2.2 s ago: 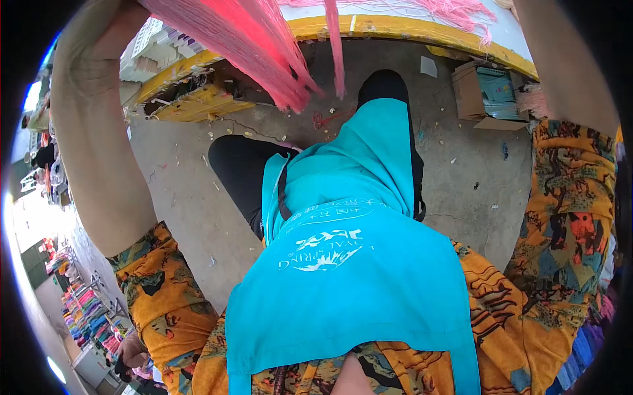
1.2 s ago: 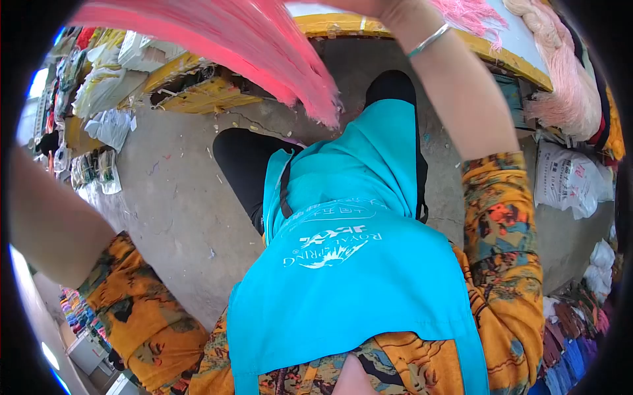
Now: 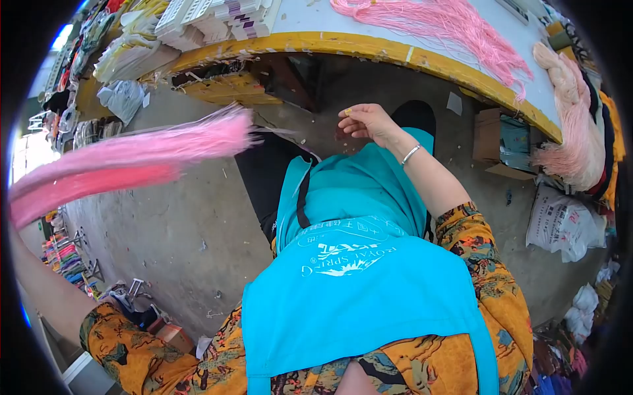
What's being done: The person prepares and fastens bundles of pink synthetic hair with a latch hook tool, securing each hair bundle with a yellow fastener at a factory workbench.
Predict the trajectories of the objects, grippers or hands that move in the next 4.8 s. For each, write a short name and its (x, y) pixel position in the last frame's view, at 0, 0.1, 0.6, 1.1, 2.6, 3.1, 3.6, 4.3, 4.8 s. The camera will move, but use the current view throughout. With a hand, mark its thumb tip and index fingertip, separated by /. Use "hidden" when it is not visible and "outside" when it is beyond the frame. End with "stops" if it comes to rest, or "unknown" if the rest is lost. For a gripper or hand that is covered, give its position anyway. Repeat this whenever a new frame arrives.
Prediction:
thick pink thread bundle: (124, 163) (110, 177) (110, 226) (163, 224) (162, 191) (172, 155) (170, 155) (173, 154) (154, 168)
small yellow tape piece: (347, 112) (345, 106) (262, 85) (233, 63) (226, 84) (207, 106) (185, 135) (193, 128) (255, 61)
small yellow tape piece: hidden hidden hidden hidden hidden (176, 141) (173, 142) (177, 139) (157, 155)
right hand: (348, 113)/(341, 117) (347, 107)/(340, 109) (261, 85)/(259, 89) (237, 67)/(234, 65) (227, 84)/(223, 87) (200, 129)/(177, 127) (192, 117)/(186, 110) (201, 126)/(202, 127) (256, 63)/(255, 64)

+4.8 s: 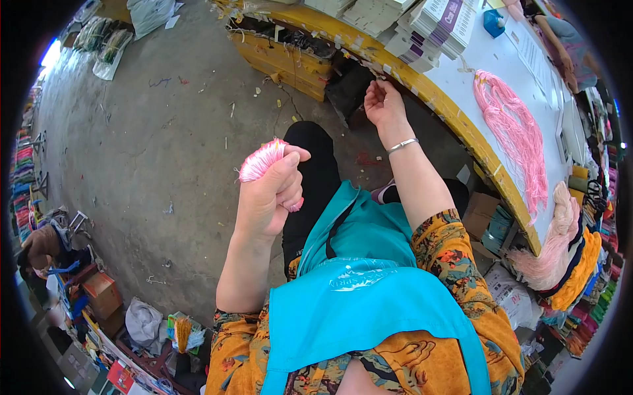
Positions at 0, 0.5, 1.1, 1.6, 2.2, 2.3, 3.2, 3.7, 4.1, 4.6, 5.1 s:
thick pink thread bundle: (262, 160) (275, 165) (310, 178) (312, 179) (314, 178) (315, 178) (316, 181) (280, 198) (272, 203) (337, 183) (356, 198)
small yellow tape piece: (276, 143) (296, 153) (343, 166) (347, 166) (350, 166) (350, 167) (363, 172) (381, 90) (379, 76) hidden hidden
tiny pale tape scrap: hidden hidden hidden hidden hidden hidden hidden hidden hidden (412, 180) (417, 202)
left hand: (292, 156)/(303, 156) (308, 168)/(323, 145) (345, 177)/(349, 177) (346, 178)/(349, 172) (348, 179)/(353, 170) (348, 179)/(353, 167) (350, 186)/(358, 182) (295, 227)/(335, 181) (285, 233)/(320, 209) (386, 189)/(388, 177) (411, 204)/(409, 195)
right hand: (378, 81)/(377, 82) (370, 108)/(367, 107) (352, 174)/(355, 167) (356, 171)/(357, 169) (357, 174)/(361, 169) (358, 173)/(361, 169) (376, 170)/(376, 170) (381, 89)/(382, 94) (385, 81)/(382, 81) (416, 118)/(373, 115) (427, 135)/(382, 133)

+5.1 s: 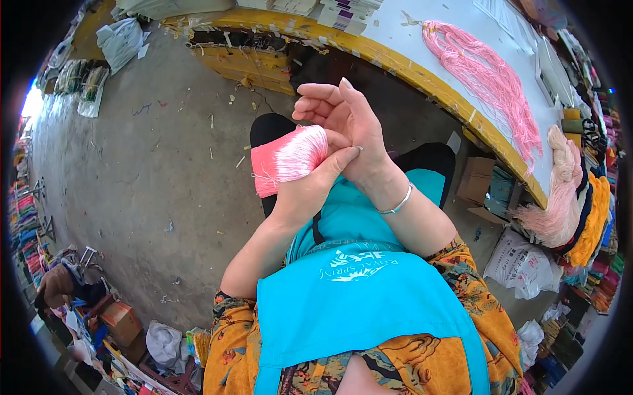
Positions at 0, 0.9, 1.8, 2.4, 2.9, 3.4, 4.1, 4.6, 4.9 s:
thick pink thread bundle: (291, 158) (291, 165) (290, 168) (290, 164) (291, 165) (283, 153) (288, 148) (285, 143) (273, 141)
tiny pale tape scrap: (359, 149) (359, 160) (358, 165) (357, 162) (356, 160) (339, 134) (341, 138) hidden hidden
left hand: (352, 153)/(350, 145) (353, 162)/(352, 157) (351, 172)/(348, 170) (352, 167)/(350, 160) (350, 168)/(348, 167) (333, 143)/(336, 139) (329, 138)/(344, 132) (319, 132)/(335, 124) (304, 128)/(324, 118)
right hand: (348, 78)/(302, 89) (352, 83)/(303, 97) (362, 80)/(308, 91) (360, 82)/(303, 97) (364, 84)/(315, 91) (344, 144)/(344, 127) (348, 139)/(355, 130) (378, 117)/(372, 123) (399, 108)/(392, 111)

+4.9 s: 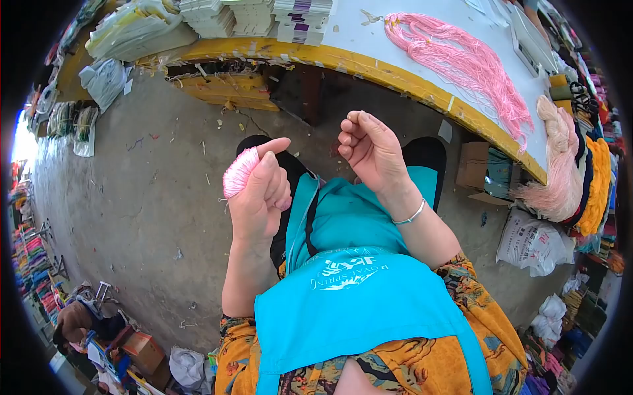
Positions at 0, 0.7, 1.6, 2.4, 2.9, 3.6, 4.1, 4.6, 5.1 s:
thick pink thread bundle: (240, 173) (220, 191) (213, 272) (262, 233) (281, 211) (281, 230) (331, 208) (312, 185) (324, 162)
thin pink thread skein: hidden hidden hidden hidden (448, 54) (581, 85) (517, 169) (391, 139) (400, 144)
left hand: (267, 156)/(286, 141) (198, 190)/(217, 173) unknown
right hand: (363, 115)/(356, 119) (360, 115)/(350, 110) (455, 50)/(441, 62) (382, 124)/(393, 136) (427, 52)/(431, 58) unknown

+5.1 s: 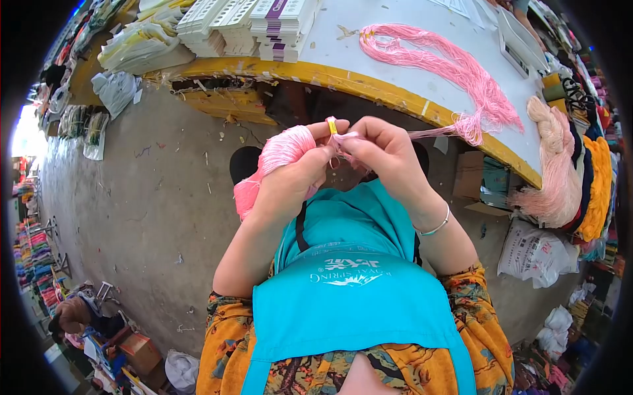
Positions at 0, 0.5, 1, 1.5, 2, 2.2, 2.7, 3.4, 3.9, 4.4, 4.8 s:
thick pink thread bundle: (277, 161) (290, 161) (303, 183) (298, 176) (306, 186) (294, 181) (295, 178) (289, 173) (291, 173) (286, 170) (286, 168)
thin pink thread skein: (344, 142) (364, 146) (367, 148) (369, 146) (381, 144) (388, 150) (386, 159) (365, 163) (360, 164) (356, 161) (365, 165)
small yellow tape piece: (332, 127) (352, 138) (356, 140) (360, 142) (364, 144) (368, 151) (378, 168) (362, 152) (357, 152) stops
left hand: (329, 148)/(337, 126) (342, 145)/(352, 151) (361, 170)/(360, 183) (348, 151)/(361, 145) (368, 174)/(372, 151) (356, 164)/(369, 156) (361, 172)/(370, 177) (354, 161)/(353, 144) (353, 158)/(351, 157) (344, 147)/(347, 151) (348, 146)/(349, 153)
right hand: (349, 142)/(346, 148) (368, 132)/(371, 149) (374, 121)/(386, 136) (363, 158)/(372, 145) (382, 151)/(382, 145) (402, 149)/(401, 147) (398, 164)/(391, 157) (371, 156)/(367, 159) (366, 161)/(362, 163) (369, 162)/(368, 162) (376, 158)/(374, 161)

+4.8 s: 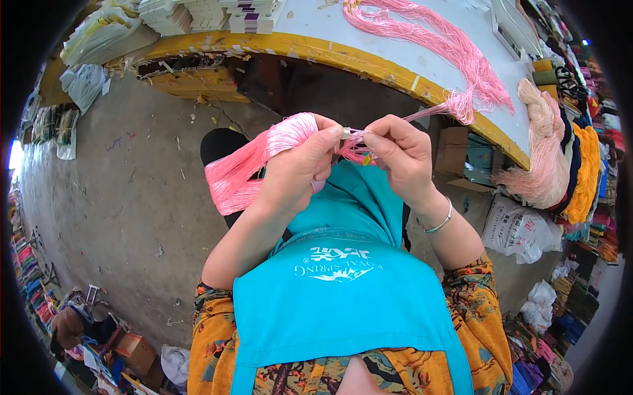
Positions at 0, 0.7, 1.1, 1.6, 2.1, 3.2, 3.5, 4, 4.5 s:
thick pink thread bundle: (262, 156) (232, 144) (223, 132) (260, 152) (269, 161) (274, 157) (273, 157) (272, 155) (232, 148)
thin pink thread skein: (356, 148) (384, 139) (382, 130) (381, 125) (363, 149) (363, 142) (362, 144) (361, 146) (373, 141)
small yellow tape piece: (346, 132) (279, 74) (260, 51) hidden hidden hidden hidden hidden hidden
small yellow tape piece: (367, 160) (400, 144) (400, 139) (392, 125) (361, 138) (360, 140) (358, 141) (353, 139) (288, 76)
left hand: (335, 127)/(336, 134) (276, 74)/(273, 81) (262, 55)/(261, 57) (345, 129)/(350, 117) (349, 138)/(352, 144) (355, 141)/(361, 144) (352, 139)/(359, 143) (349, 138)/(352, 142) (287, 77)/(291, 77)
right hand: (368, 140)/(365, 144) (413, 123)/(409, 127) (411, 119)/(406, 124) (406, 102)/(399, 107) (371, 146)/(367, 148) (367, 145)/(368, 149) (365, 144)/(365, 151) (367, 146)/(363, 149) (385, 139)/(384, 147)

